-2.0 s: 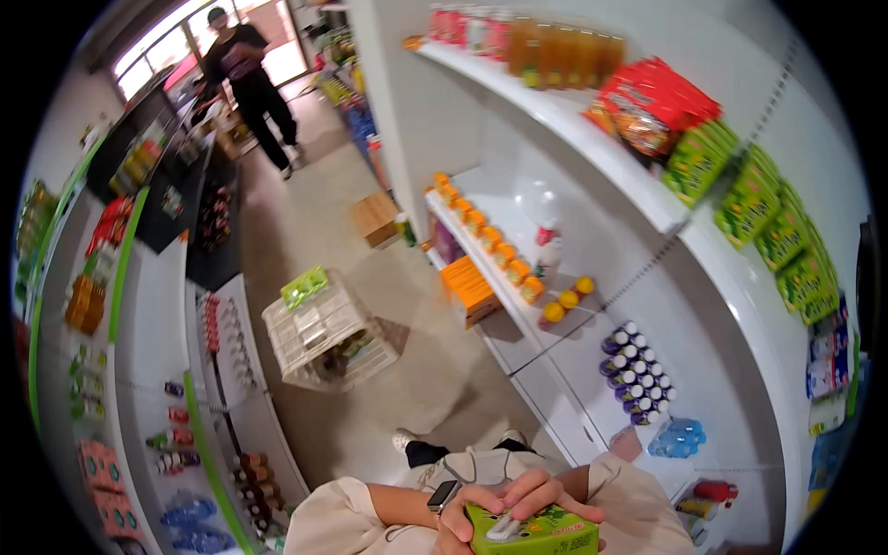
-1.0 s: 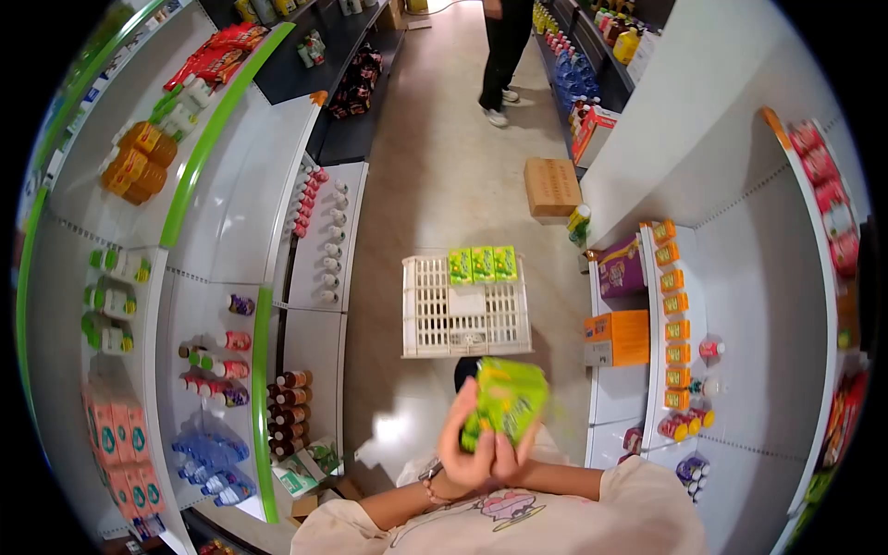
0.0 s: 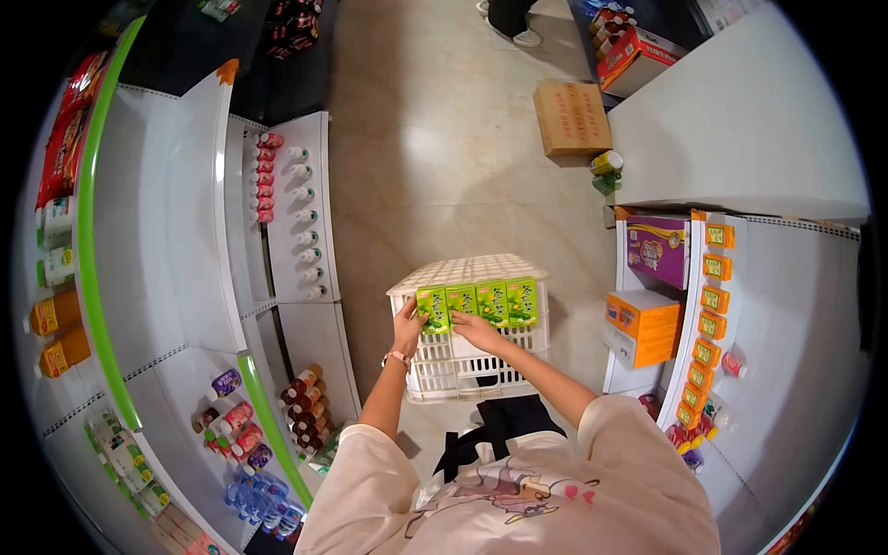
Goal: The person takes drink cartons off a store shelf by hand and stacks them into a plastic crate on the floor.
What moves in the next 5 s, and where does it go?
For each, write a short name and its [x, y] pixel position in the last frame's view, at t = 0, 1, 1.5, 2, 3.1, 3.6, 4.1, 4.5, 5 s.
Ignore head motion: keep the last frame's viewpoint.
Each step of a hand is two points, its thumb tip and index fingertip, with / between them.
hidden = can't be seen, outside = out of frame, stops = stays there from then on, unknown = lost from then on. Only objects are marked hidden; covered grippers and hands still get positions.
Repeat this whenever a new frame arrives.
left hand: [427, 317]/[421, 294] [423, 450]/[426, 448] [481, 500]/[484, 495] outside/[587, 554] unknown
right hand: [453, 327]/[450, 312] [517, 473]/[514, 463] [519, 514]/[523, 507] outside unknown

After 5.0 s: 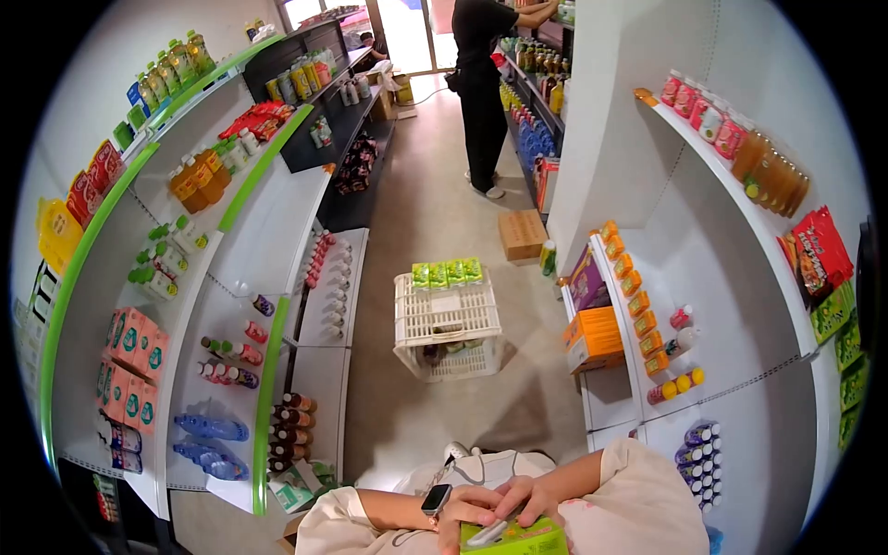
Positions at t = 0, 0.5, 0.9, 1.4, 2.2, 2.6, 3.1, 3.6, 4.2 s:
green drink carton: [513, 538] [442, 332] [466, 290] [479, 292] stops
left hand: [510, 536]/[498, 536] [443, 342]/[421, 312] [460, 284]/[455, 283] [475, 287]/[474, 284] [457, 287]/[457, 289] [417, 342]/[416, 347] [439, 367]/[435, 372] [587, 470]/[588, 468] unknown
right hand: [571, 531]/[535, 529] [444, 348]/[456, 315] [470, 288]/[478, 278] [481, 289]/[485, 281] [493, 288]/[492, 284] [504, 353]/[503, 351] [498, 482]/[502, 481] [558, 536]/[562, 530] unknown

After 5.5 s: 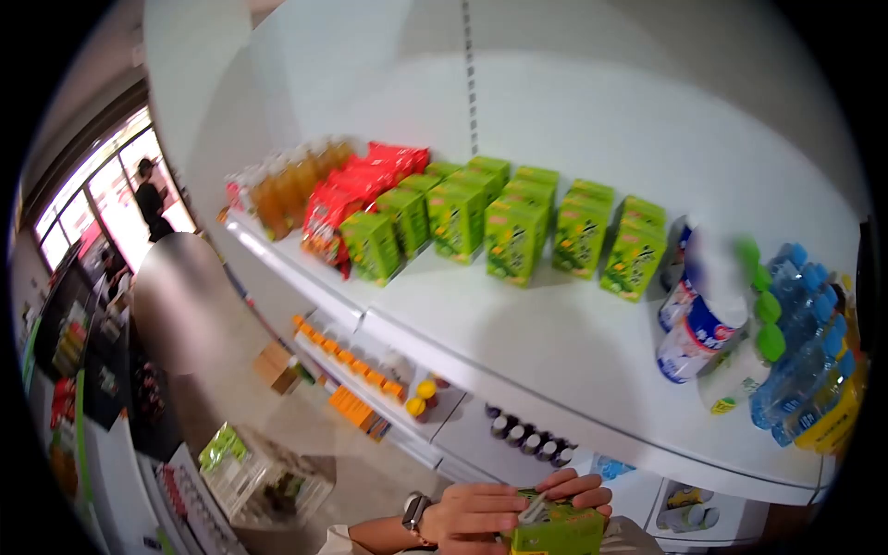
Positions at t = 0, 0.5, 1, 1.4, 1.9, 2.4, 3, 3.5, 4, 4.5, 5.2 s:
green drink carton: [558, 530] outside outside [180, 521] [219, 477] [225, 458] [232, 460] [232, 460] [232, 460] hidden hidden
left hand: [492, 554]/[496, 548] outside outside [173, 530]/[158, 516] [210, 475]/[213, 479] [221, 457]/[221, 460] [221, 462]/[223, 459] [221, 503]/[225, 507] [236, 489]/[238, 493] [340, 531]/[346, 529] [354, 479]/[368, 485]
right hand: [583, 528]/[593, 509] outside outside [184, 530]/[173, 506] [219, 475]/[219, 466] [222, 454]/[229, 454] [235, 441]/[237, 441] [278, 500]/[281, 501] outside outside [453, 532]/[446, 521]

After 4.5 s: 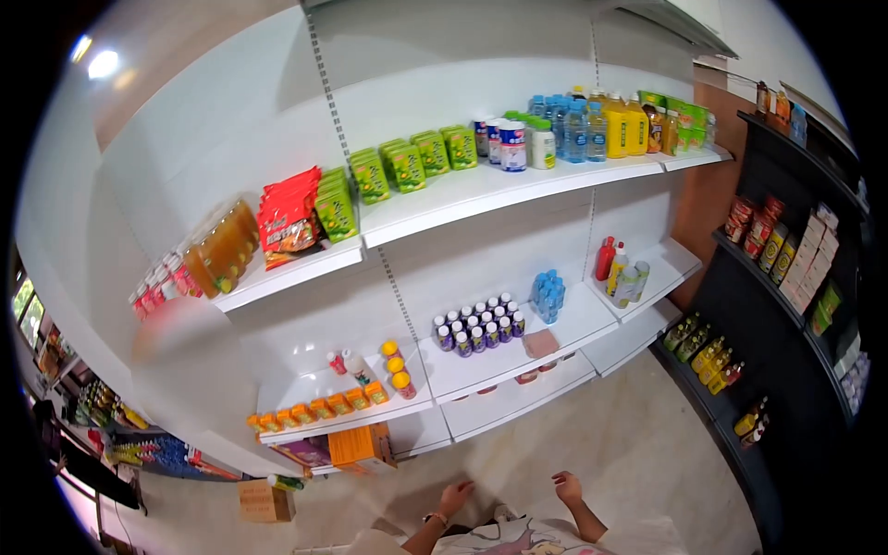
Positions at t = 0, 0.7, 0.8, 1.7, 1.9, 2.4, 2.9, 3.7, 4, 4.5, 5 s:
green drink carton: [407, 168] [407, 168] [407, 168] [414, 165] [411, 175] [407, 180] [413, 173] [413, 177] [413, 176] [411, 177] [591, 288]
left hand: [466, 491]/[466, 488] [448, 296]/[458, 283] [432, 241]/[442, 225] [411, 167]/[413, 156] [414, 175]/[415, 166] [417, 182]/[419, 179] [418, 175]/[425, 162] [416, 182]/[427, 164] [416, 182]/[426, 163] [420, 190]/[433, 176] [593, 300]/[606, 282]
right hand: [557, 486]/[550, 480] [517, 309]/[507, 306] [503, 241]/[492, 238] [412, 167]/[404, 141] [410, 174]/[399, 152] [410, 178]/[400, 160] [410, 163]/[404, 143] [406, 172]/[399, 154] [408, 174]/[400, 148] [419, 183]/[403, 159] [582, 276]/[573, 247]

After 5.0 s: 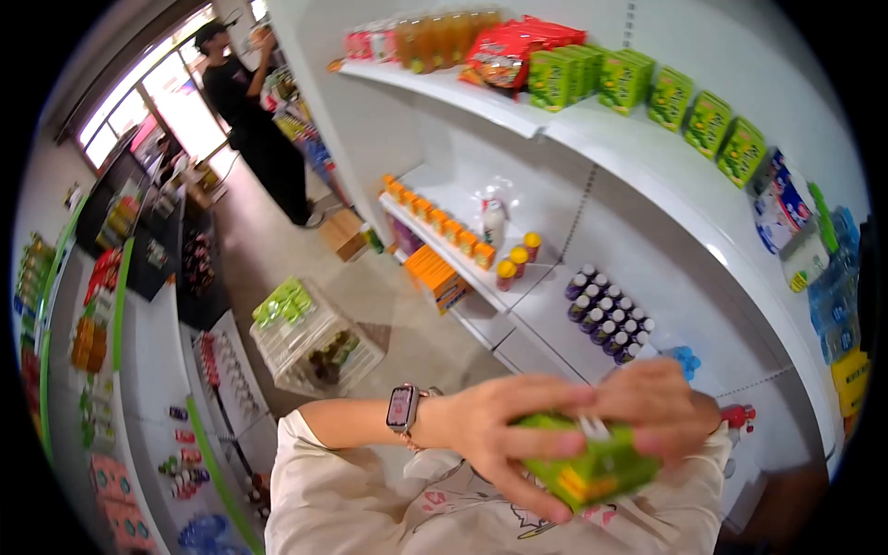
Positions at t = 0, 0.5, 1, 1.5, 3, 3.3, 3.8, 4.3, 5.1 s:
green drink carton: [587, 461] [269, 464] [219, 476] [211, 383] [279, 325] stops
left hand: [553, 472]/[557, 500] [248, 494]/[221, 482] [215, 493]/[195, 478] [208, 394]/[201, 386] [264, 331]/[269, 330] [254, 380]/[258, 380] [280, 423]/[285, 423] [327, 408]/[329, 410] [491, 163]/[509, 150]
right hand: [577, 448]/[614, 417] [296, 521]/[261, 456] [218, 465]/[186, 441] [205, 387]/[203, 354] [290, 329]/[297, 330] [307, 355]/[310, 355] [338, 401]/[340, 399] [401, 408]/[396, 402] [531, 185]/[521, 169]

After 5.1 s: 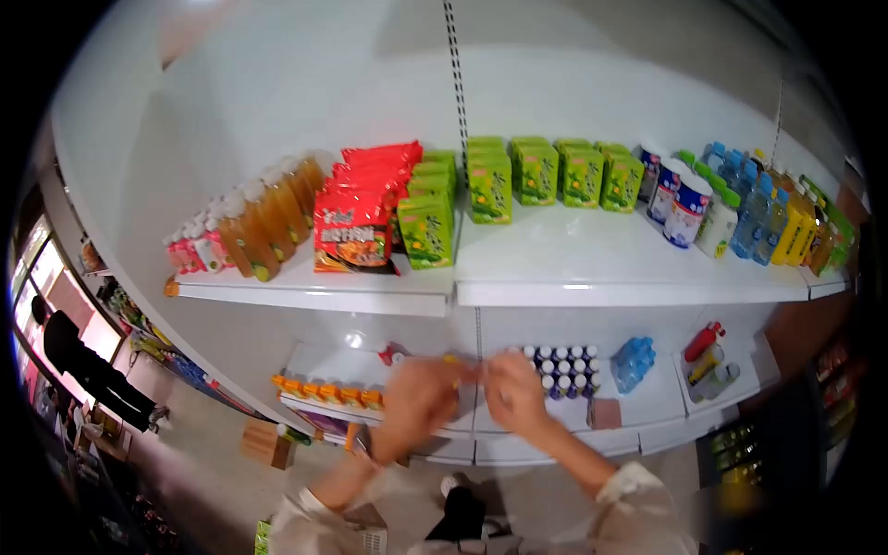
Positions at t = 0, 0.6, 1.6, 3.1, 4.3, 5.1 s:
green drink carton: [425, 232] [437, 254] [484, 448] outside outside outside
left hand: [446, 389]/[465, 372] [409, 257]/[409, 237] [495, 481]/[437, 501] unknown
right hand: [495, 382]/[481, 376] [436, 263]/[438, 212] [509, 468]/[457, 407] outside outside outside

